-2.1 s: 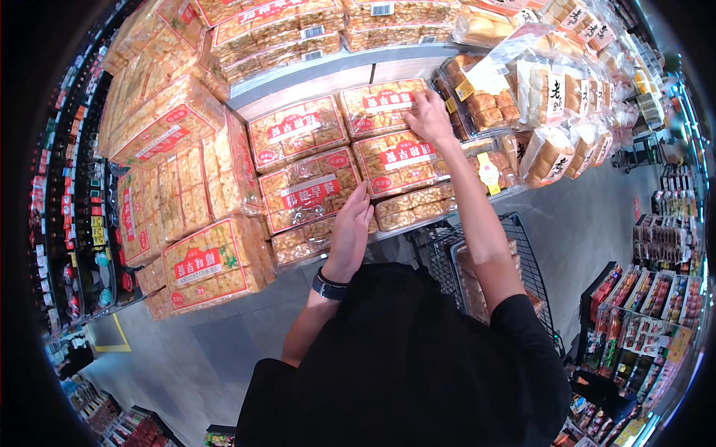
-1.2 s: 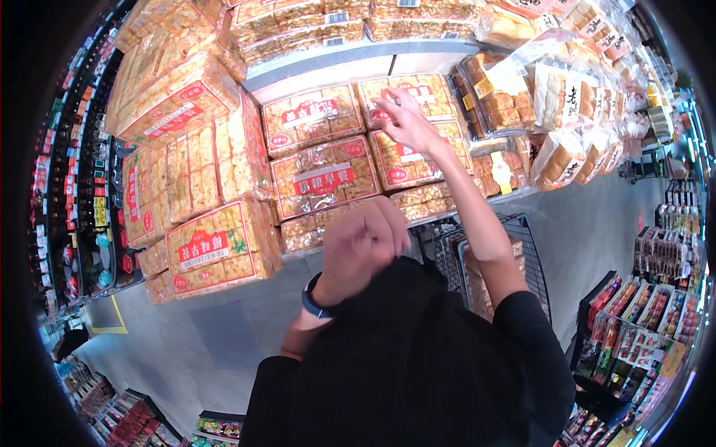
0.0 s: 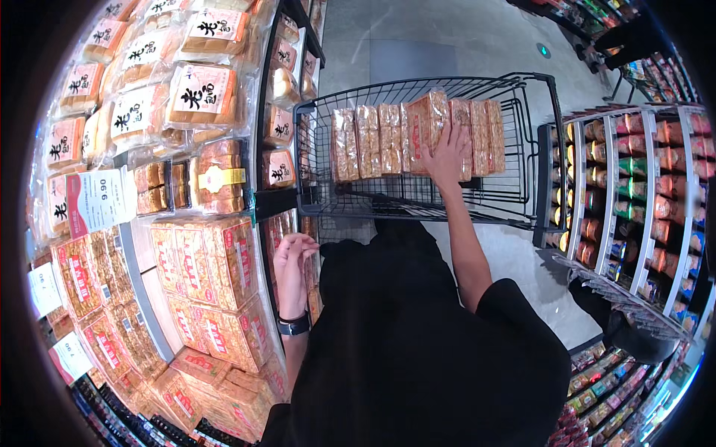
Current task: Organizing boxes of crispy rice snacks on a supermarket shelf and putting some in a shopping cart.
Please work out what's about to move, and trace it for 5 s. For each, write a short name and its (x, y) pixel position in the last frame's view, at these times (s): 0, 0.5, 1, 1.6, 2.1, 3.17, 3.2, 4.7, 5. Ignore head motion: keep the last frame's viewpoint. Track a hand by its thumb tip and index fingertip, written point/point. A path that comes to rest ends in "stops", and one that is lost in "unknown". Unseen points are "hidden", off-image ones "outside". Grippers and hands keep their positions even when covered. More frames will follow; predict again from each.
red-labeled crispy rice snack box: (428, 131) (426, 113) (422, 123) (289, 208) (204, 287) (192, 369) (189, 367) (180, 337) (179, 334)
left hand: (298, 237)/(307, 237) (322, 220)/(330, 217) (320, 221)/(329, 218) (300, 229)/(297, 196) (267, 277)/(261, 247) (219, 362)/(212, 340) (220, 364)/(212, 342) (203, 350)/(207, 342) (202, 350)/(206, 342)
right hand: (426, 145)/(449, 125) (414, 144)/(432, 118) (420, 144)/(440, 116) (373, 193)/(337, 136) (297, 185)/(268, 179) (203, 301)/(199, 279) (199, 300)/(196, 279) (191, 297)/(176, 282) (188, 296)/(173, 287)

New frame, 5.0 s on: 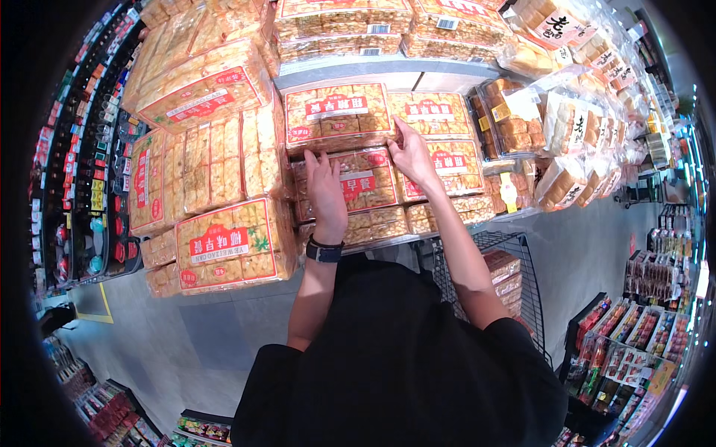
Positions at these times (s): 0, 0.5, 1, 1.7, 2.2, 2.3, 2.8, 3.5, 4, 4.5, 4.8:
red-labeled crispy rice snack box: (502, 337) (502, 337) (502, 337) (503, 332) (504, 329) (505, 328) (505, 326) (484, 273) (459, 224) (439, 116) (435, 109)
left hand: (322, 160)/(308, 151) (337, 169)/(325, 155) (430, 196)/(430, 176) (517, 273)/(516, 260) (513, 278)/(511, 266) (511, 278)/(509, 266) (503, 275)/(504, 268) (482, 262)/(480, 246) (435, 219)/(436, 198) (388, 189)/(392, 166) (390, 183)/(396, 165)
right hand: (390, 139)/(395, 115) (393, 142)/(398, 115) (494, 260)/(491, 253) (503, 342)/(512, 348) (507, 327)/(516, 339) (507, 326)/(515, 338) (517, 331)/(521, 333) (504, 286)/(505, 251) (482, 222)/(472, 205) (463, 119)/(449, 109) (453, 113)/(447, 110)

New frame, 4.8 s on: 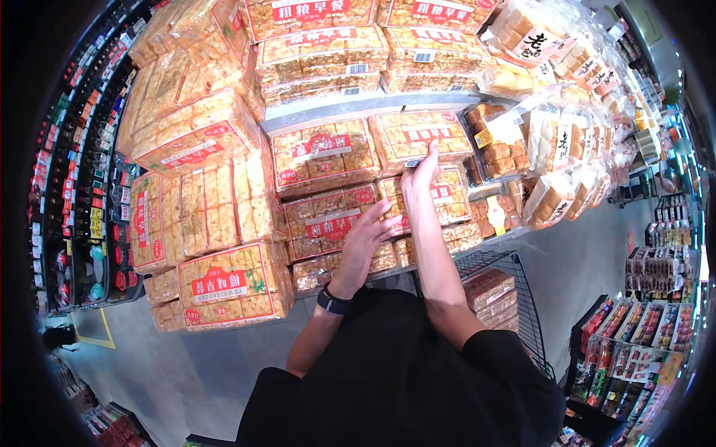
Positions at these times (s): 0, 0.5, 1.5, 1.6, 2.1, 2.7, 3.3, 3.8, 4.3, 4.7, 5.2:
left hand: (377, 221)/(383, 201) (378, 206)/(385, 188) (385, 183)/(387, 170) (392, 187)/(387, 168) (407, 178)/(391, 158) (398, 184)/(388, 164) (442, 236)/(442, 218) (510, 293)/(512, 278) (523, 311)/(525, 300) (515, 301)/(513, 290) (510, 299)/(508, 290)
right hand: (438, 143)/(433, 139) (439, 173)/(435, 165) (450, 151)/(466, 148) (447, 148)/(463, 147) (450, 152)/(463, 146) (454, 163)/(473, 153) (537, 365)/(533, 353) outside (553, 388)/(557, 382) (504, 360)/(508, 370) (503, 354)/(506, 366)

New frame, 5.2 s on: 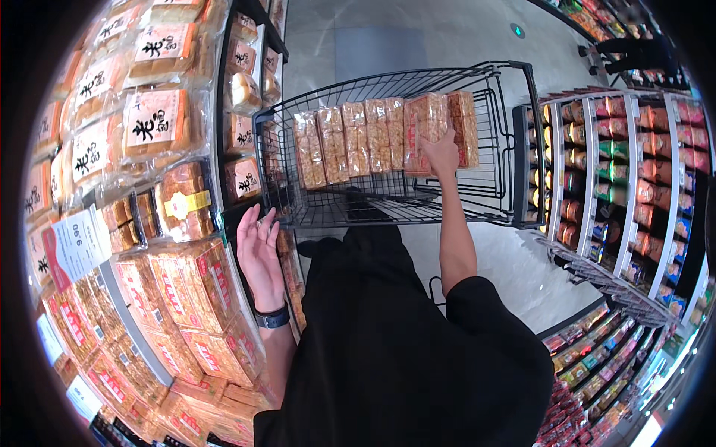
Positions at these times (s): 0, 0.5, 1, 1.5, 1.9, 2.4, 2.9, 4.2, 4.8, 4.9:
red-labeled crispy rice snack box: (428, 133) (351, 165) (210, 272) (191, 333) (197, 349) (201, 356) stops
red-labeled crispy rice snack box: (465, 129) (465, 129) (465, 129) hidden hidden hidden hidden (455, 128) (447, 127) (446, 127)
left hand: (249, 228)/(250, 207) (254, 236)/(259, 212) (224, 323)/(197, 290) (224, 382)/(214, 361) (228, 375)/(222, 371) (231, 378)/(229, 377) (233, 375)/(230, 377) (251, 254)/(254, 238) (255, 261)/(259, 246) (258, 260)/(262, 244)
right hand: (420, 140)/(446, 134) (376, 168)/(370, 145) (230, 234)/(221, 207) (170, 301)/(171, 283) (192, 330)/(189, 307) (203, 325)/(195, 312) (204, 329)/(195, 318) (446, 153)/(457, 145) (447, 130)/(471, 125) (445, 128)/(470, 122)

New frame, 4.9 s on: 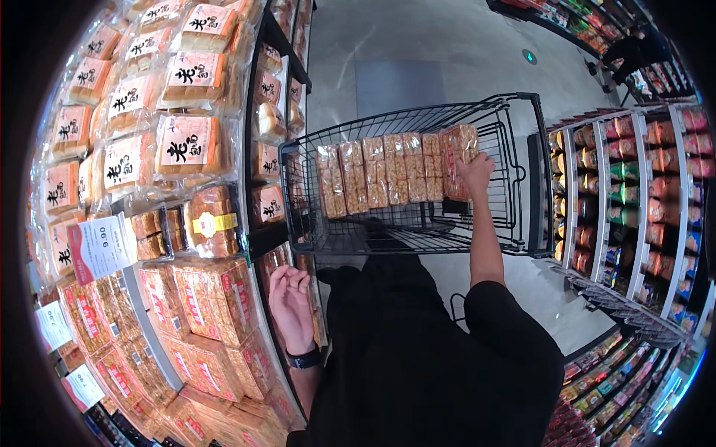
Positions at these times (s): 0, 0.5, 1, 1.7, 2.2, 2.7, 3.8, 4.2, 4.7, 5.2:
red-labeled crispy rice snack box: (460, 160) (459, 163) (434, 175) (233, 279) (189, 319) (186, 319) (188, 306) stops
left hand: (281, 280)/(285, 266) (279, 283)/(283, 271) (272, 295)/(278, 283) (269, 330)/(258, 307) (234, 352)/(226, 333) (221, 350)/(219, 328) (256, 299)/(255, 277) (282, 265)/(282, 241) (271, 306)/(267, 284) (278, 297)/(276, 279)
right hand: (458, 161)/(482, 154) (452, 161)/(474, 156) (447, 171)/(452, 163) (249, 261)/(244, 242) (188, 291)/(189, 282) (200, 286)/(197, 273) (403, 194)/(404, 188) (333, 190)/(342, 163) (315, 193)/(322, 165) (319, 186)/(336, 156)

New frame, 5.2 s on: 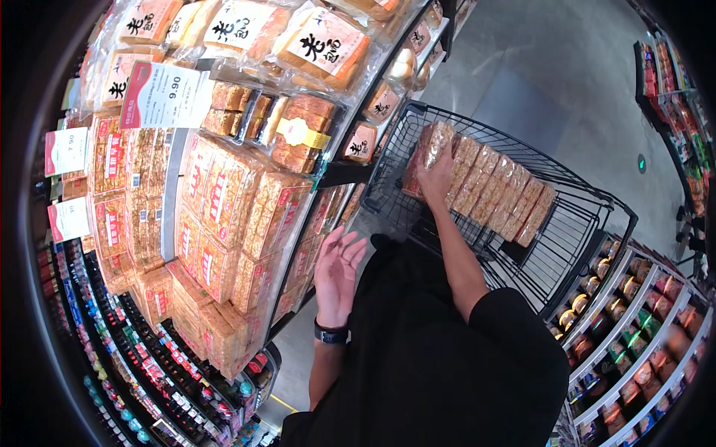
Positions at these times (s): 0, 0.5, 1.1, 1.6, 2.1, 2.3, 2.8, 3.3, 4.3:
red-labeled crispy rice snack box: (430, 160) (412, 183) (255, 215) (199, 251) (196, 260) (194, 255) (185, 243) (177, 251) (174, 247)
left hand: (334, 248)/(340, 228) (342, 229)/(347, 205) (253, 276)/(249, 248) (222, 303)/(220, 286) (223, 304)/(219, 295) (219, 299)/(215, 289) (198, 287)/(196, 272) (196, 276)/(197, 267) (195, 274)/(196, 264)
right hand: (420, 160)/(451, 143) (434, 195)/(449, 152) (253, 223)/(253, 173) (194, 241)/(190, 215) (191, 251)/(185, 230) (192, 246)/(190, 219) (195, 249)/(199, 216) (197, 251)/(201, 228) (202, 226)/(200, 210)

